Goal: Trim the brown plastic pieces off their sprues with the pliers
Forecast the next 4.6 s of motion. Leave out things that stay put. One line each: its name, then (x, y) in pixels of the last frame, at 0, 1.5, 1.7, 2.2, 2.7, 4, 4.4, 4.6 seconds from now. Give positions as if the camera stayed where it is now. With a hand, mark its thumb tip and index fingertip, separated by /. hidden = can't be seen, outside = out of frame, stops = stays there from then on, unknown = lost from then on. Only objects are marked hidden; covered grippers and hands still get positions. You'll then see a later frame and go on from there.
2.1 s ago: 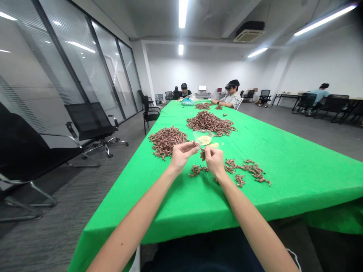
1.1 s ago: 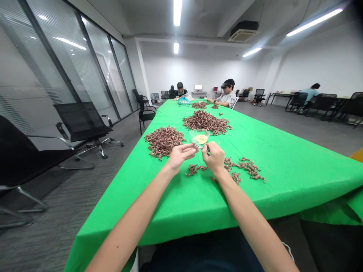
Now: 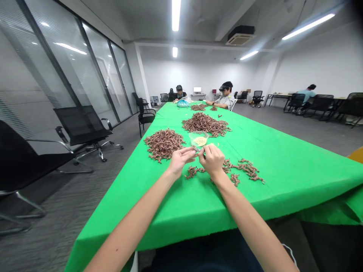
small cutting pliers: (200, 152) (202, 152) (202, 152) (200, 152) (201, 150) (203, 148) (203, 149) (206, 146)
brown plastic piece on sprue: (196, 150) (196, 151) (196, 150) (194, 151) (194, 149) (181, 145) hidden hidden
left hand: (196, 153)/(195, 148) (192, 152)/(192, 149) (194, 152)/(193, 149) (195, 153)/(192, 149) (194, 152)/(192, 147) (186, 150)/(183, 146) (170, 130)/(164, 123) (169, 132)/(166, 128)
right hand: (203, 149)/(204, 153) (205, 149)/(204, 153) (205, 150)/(204, 154) (203, 150)/(203, 157) (205, 149)/(202, 152) (207, 147)/(203, 151) (207, 147)/(203, 151) (211, 145)/(206, 148)

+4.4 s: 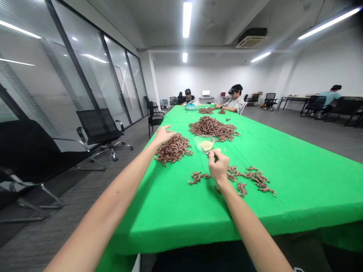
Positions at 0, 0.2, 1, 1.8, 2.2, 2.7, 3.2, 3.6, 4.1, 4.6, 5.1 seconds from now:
small cutting pliers: (208, 154) (212, 151) (220, 151) (218, 152) (216, 153) (216, 151) (209, 152) (210, 154) (208, 155) stops
brown plastic piece on sprue: hidden hidden hidden (203, 163) (201, 158) (201, 156) (203, 151) (203, 152) stops
small cluster of brown plastic pieces: (197, 178) (197, 178) (207, 173) (203, 170) (197, 176) stops
left hand: (176, 134)/(170, 126) (175, 135)/(172, 131) (210, 178)/(210, 174) (205, 167)/(207, 163) (205, 163)/(204, 160) (204, 159)/(203, 156) (202, 156)/(203, 150) stops
right hand: (212, 152)/(208, 156) (217, 150)/(211, 153) (226, 149)/(218, 152) (223, 148)/(217, 154) (220, 148)/(214, 154) (218, 147)/(213, 154) (213, 152)/(209, 159) (213, 153)/(209, 156) (211, 154)/(208, 159) (209, 154)/(206, 162) (209, 155)/(207, 162)

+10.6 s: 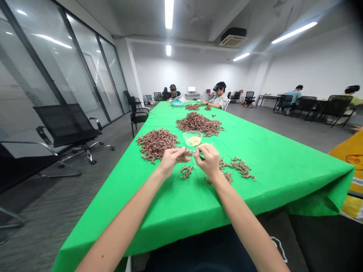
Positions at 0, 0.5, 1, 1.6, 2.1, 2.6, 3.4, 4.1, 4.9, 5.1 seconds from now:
brown plastic piece on sprue: (189, 153) (189, 154) (189, 152) (186, 149) (188, 150) (188, 150) (187, 150) (181, 151) (147, 137) hidden
left hand: (185, 149)/(189, 152) (186, 150)/(190, 153) (187, 150)/(191, 150) (187, 152)/(187, 149) (189, 154)/(187, 149) (191, 156)/(185, 151) (190, 152)/(187, 150) (185, 155)/(183, 153) (149, 139)/(148, 138) (149, 146)/(149, 145)
right hand: (198, 151)/(196, 152) (197, 151)/(197, 155) (197, 150)/(200, 160) (200, 149)/(200, 157) (197, 150)/(196, 155) (197, 150)/(198, 159) (201, 147)/(200, 156) (196, 148)/(198, 157) stops

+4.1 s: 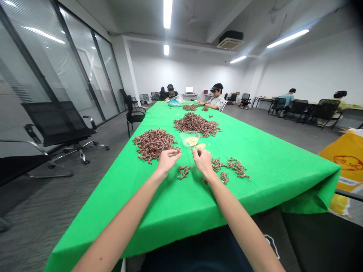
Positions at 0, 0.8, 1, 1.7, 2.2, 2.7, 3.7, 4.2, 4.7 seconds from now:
small cutting pliers: (193, 150) (191, 152) (192, 151) (192, 152) (187, 156) (188, 154) (232, 150) (239, 150) (213, 155)
brown plastic piece on sprue: (178, 151) (144, 137) hidden hidden hidden hidden hidden hidden hidden
loose batch of brown plastic pieces: (233, 168) (233, 168) (233, 168) (233, 168) (233, 168) (233, 168) (233, 168) (236, 166) (213, 172)
left hand: (183, 155)/(181, 154) (146, 139)/(145, 138) (146, 146)/(146, 146) (191, 182)/(189, 165) (187, 174)/(186, 167) (182, 164)/(185, 159) unknown
right hand: (194, 149)/(195, 158) (192, 150)/(193, 159) (193, 149)/(194, 158) (193, 150)/(192, 158) (187, 155)/(189, 161) (189, 153)/(190, 158) (228, 151)/(228, 147) (235, 152)/(233, 153) (210, 157)/(209, 158)

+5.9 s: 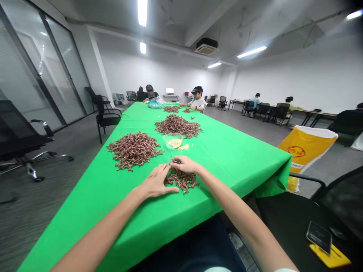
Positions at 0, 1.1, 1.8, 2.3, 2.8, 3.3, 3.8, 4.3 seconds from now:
small cutting pliers: (175, 160) (198, 149) (196, 149) stops
left hand: (177, 190)/(171, 165) (174, 183)/(170, 170) (167, 171)/(163, 172) (169, 173)/(166, 174) (167, 170)/(164, 174) (168, 169)/(163, 173) (166, 166)/(162, 170) (163, 164)/(161, 170)
right hand: (170, 165)/(173, 166) (195, 148)/(196, 156) (194, 150)/(195, 157) stops

